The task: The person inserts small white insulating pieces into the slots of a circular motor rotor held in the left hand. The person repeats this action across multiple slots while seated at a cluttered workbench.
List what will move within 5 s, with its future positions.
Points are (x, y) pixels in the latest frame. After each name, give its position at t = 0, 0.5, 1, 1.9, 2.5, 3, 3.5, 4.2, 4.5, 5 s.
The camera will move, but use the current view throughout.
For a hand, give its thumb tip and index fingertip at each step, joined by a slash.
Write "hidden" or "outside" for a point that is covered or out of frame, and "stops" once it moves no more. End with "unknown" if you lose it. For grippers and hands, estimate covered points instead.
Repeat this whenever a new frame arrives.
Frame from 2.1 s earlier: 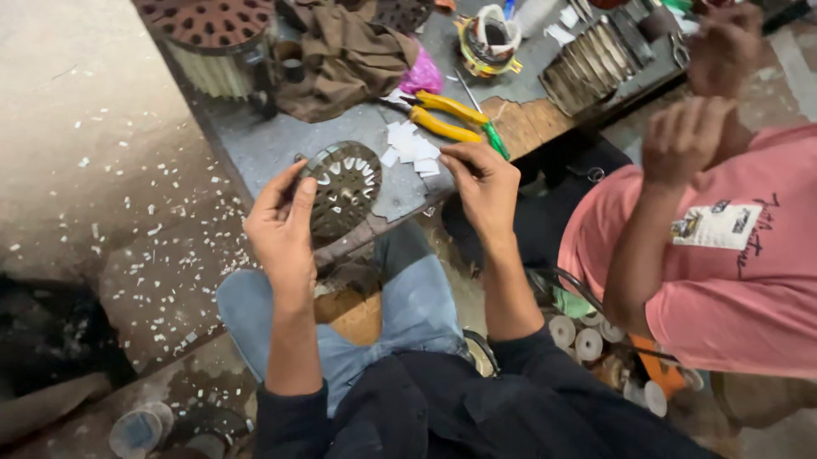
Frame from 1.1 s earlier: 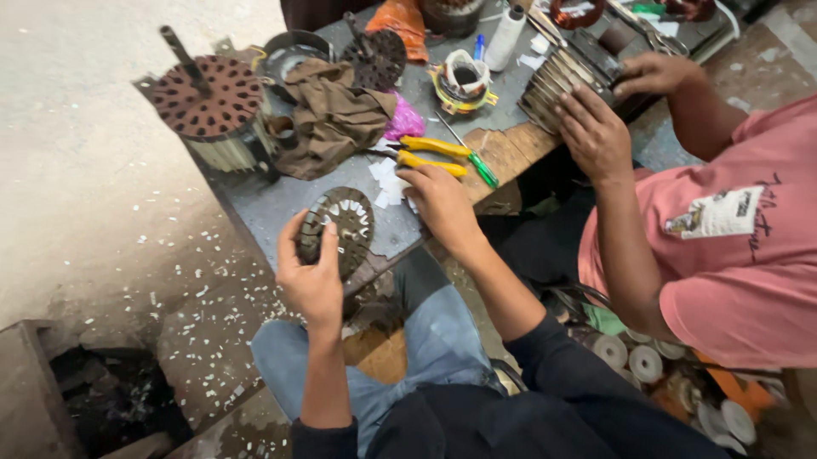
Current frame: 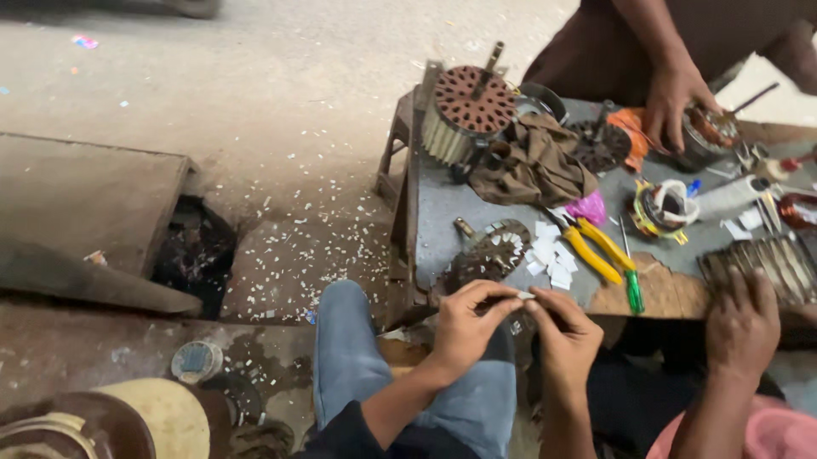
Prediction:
small white insulating piece: (525, 296) (488, 295) (523, 282) (486, 242) hidden hidden hidden hidden hidden hidden
small white insulating piece: hidden hidden hidden hidden hidden hidden (572, 247) (521, 291) (506, 294) (486, 302)
left hand: (517, 302)/(514, 289) (485, 304)/(483, 301) (458, 261)/(453, 242) (455, 249)/(461, 229) (469, 237)/(468, 216) (488, 234)/(474, 217) (490, 235)/(477, 216) (510, 292)/(510, 280) (503, 295)/(503, 283) (478, 295)/(478, 289)
right hand: (530, 305)/(537, 290) (500, 311)/(499, 296) (521, 282)/(528, 270) (490, 253)/(497, 239) (595, 276)/(600, 266) (559, 256)/(570, 247) (567, 257)/(577, 243) (527, 300)/(535, 284) (509, 306)/(512, 292) (492, 313)/(497, 291)

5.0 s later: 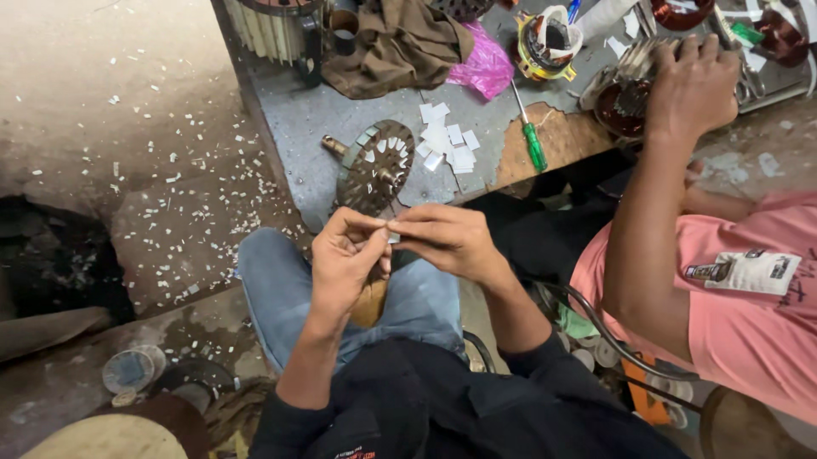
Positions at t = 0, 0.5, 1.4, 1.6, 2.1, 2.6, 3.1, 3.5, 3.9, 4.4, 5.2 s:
small white insulating piece: (393, 236) (362, 174) hidden hidden hidden hidden hidden hidden hidden hidden hidden
small white insulating piece: hidden hidden hidden (469, 141) (429, 199) (382, 238) (377, 176) (375, 172) hidden hidden hidden
small white insulating piece: hidden hidden hidden hidden hidden hidden hidden hidden hidden (466, 147) (410, 210)
left hand: (383, 231)/(381, 224) (344, 184)/(343, 164) (366, 163)/(345, 146) (377, 162)/(353, 146) (407, 215)/(400, 205) (376, 236)/(372, 232) (350, 181)/(346, 161) (346, 179)/(348, 161) (351, 171)/(343, 149) (364, 160)/(339, 145) (398, 223)/(399, 211)
right hand: (403, 244)/(398, 222) (373, 181)/(372, 166) (491, 140)/(495, 133) (469, 148)/(478, 129) (441, 202)/(441, 187) (395, 248)/(388, 228) (387, 182)/(390, 168) (380, 180)/(385, 159) (470, 143)/(470, 133) (468, 153)/(473, 141) (420, 235)/(417, 214)

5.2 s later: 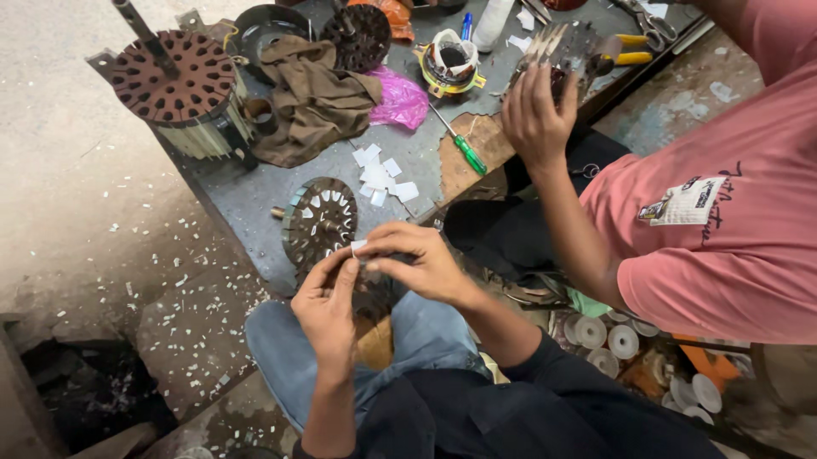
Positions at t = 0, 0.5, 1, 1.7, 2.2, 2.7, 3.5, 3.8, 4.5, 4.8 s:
dark slotted motor rotor: (319, 222) (319, 222) (319, 222) (322, 224) (313, 224) (303, 228) (316, 220) stops
small white insulating piece: (359, 247) (352, 269) (331, 270) (300, 233) (296, 229) hidden hidden hidden hidden hidden
small white insulating piece: hidden hidden hidden hidden hidden (397, 190) (373, 233) (358, 255) (321, 238) (301, 231)
left hand: (352, 262)/(351, 251) (351, 276)/(345, 265) (318, 274)/(314, 266) (290, 247)/(287, 228) (297, 246)/(283, 228) (289, 225)/(266, 216) (342, 250)/(326, 243) (354, 264)/(348, 252) (291, 267)/(285, 259) (287, 239)/(280, 221)
right hand: (375, 267)/(365, 250) (368, 273)/(358, 259) (345, 271)/(334, 258) (316, 241)/(304, 227) (314, 235)/(308, 223) (401, 196)/(397, 182) (388, 234)/(384, 222) (375, 263)/(366, 248) (333, 241)/(325, 228) (312, 231)/(306, 220)

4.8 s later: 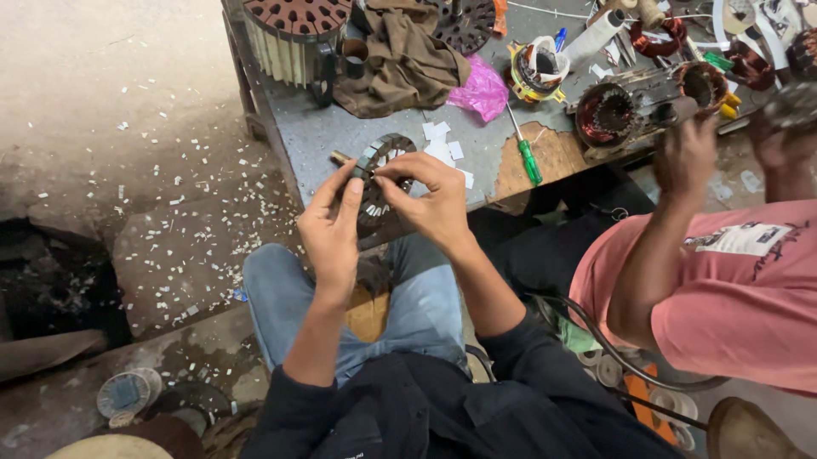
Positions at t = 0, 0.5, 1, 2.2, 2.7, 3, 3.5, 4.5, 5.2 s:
dark slotted motor rotor: (382, 177) (379, 176) (373, 178) (372, 177) (372, 177) (374, 182) (373, 177) (386, 201) (386, 201)
small white insulating piece: hidden hidden (462, 176) (411, 229) (384, 231) (363, 187) (359, 180) hidden hidden
small white insulating piece: hidden hidden hidden (460, 179) (460, 179) (460, 179) (460, 179) (462, 187) (446, 214)
left hand: (356, 180)/(351, 161) (355, 181)/(349, 162) (366, 172)/(349, 157) (409, 229)/(404, 217) (369, 229)/(365, 222) (346, 195)/(344, 178) (346, 196)/(342, 177) (370, 191)/(339, 172) (422, 243)/(414, 227)
right hand: (382, 180)/(382, 167) (380, 178)/(382, 163) (473, 174)/(476, 165) (429, 230)/(426, 214) (400, 227)/(398, 209) (375, 193)/(373, 178) (371, 189)/(373, 176) (486, 219)/(468, 191) (445, 226)/(446, 213)

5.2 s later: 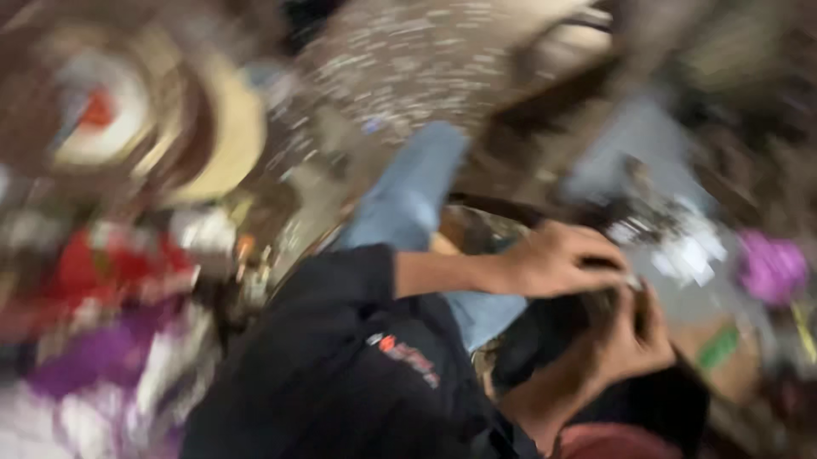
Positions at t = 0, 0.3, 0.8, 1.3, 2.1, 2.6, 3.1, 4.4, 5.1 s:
dark slotted motor rotor: (651, 227) (651, 227) (651, 227) (634, 220) (632, 239) (637, 298) (759, 285) (767, 293) (767, 293)
rust-red slotted motor rotor: (797, 20) (797, 20) (797, 20) (797, 20) (797, 20) (797, 20) (790, 31) (627, 219) (612, 210)
small white insulating piece: (632, 282) (631, 272) (631, 257) (611, 208) hidden hidden hidden hidden hidden
left hand: (619, 282)/(625, 264) (614, 313)/(619, 301) (601, 203)/(609, 187) (596, 203)/(608, 187) (595, 228)/(617, 209) (575, 287)/(610, 279) outside (617, 220)/(641, 184) (587, 209)/(607, 180)
right hand: (623, 289)/(637, 283) (624, 309)/(634, 303) (641, 268)/(663, 266) (620, 225)/(640, 217) (685, 262)/(713, 252) (689, 297)/(696, 279) (792, 288)/outside (662, 261)/(670, 248) (749, 264)/(754, 263)

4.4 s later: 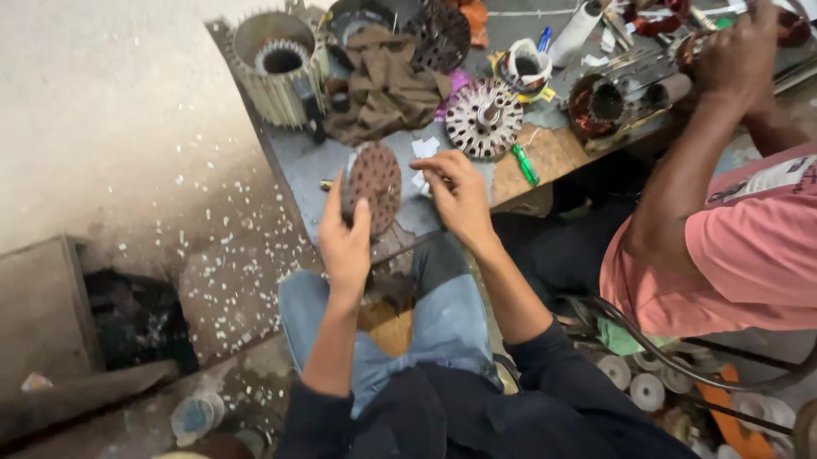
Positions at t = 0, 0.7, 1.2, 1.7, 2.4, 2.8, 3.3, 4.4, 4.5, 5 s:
small white insulating piece: hidden hidden (420, 253) (404, 253) (391, 252) (401, 270) (394, 185) (360, 176) hidden hidden
left hand: (364, 200)/(345, 169) (353, 213)/(340, 187) (384, 239)/(371, 225) (399, 253)/(396, 244) (385, 257)/(381, 243) (394, 273)/(391, 266) (357, 197)/(331, 176) (350, 190)/(340, 169) (336, 189)/(331, 171) (344, 179)/(324, 165)
right hand: (426, 173)/(416, 164) (433, 127)/(433, 123) (425, 257)/(423, 242) (411, 252)/(406, 243) (404, 260)/(397, 234) (405, 268)/(399, 258) (401, 190)/(406, 177) (415, 163)/(414, 150) (456, 154)/(455, 141) (466, 164)/(455, 138)

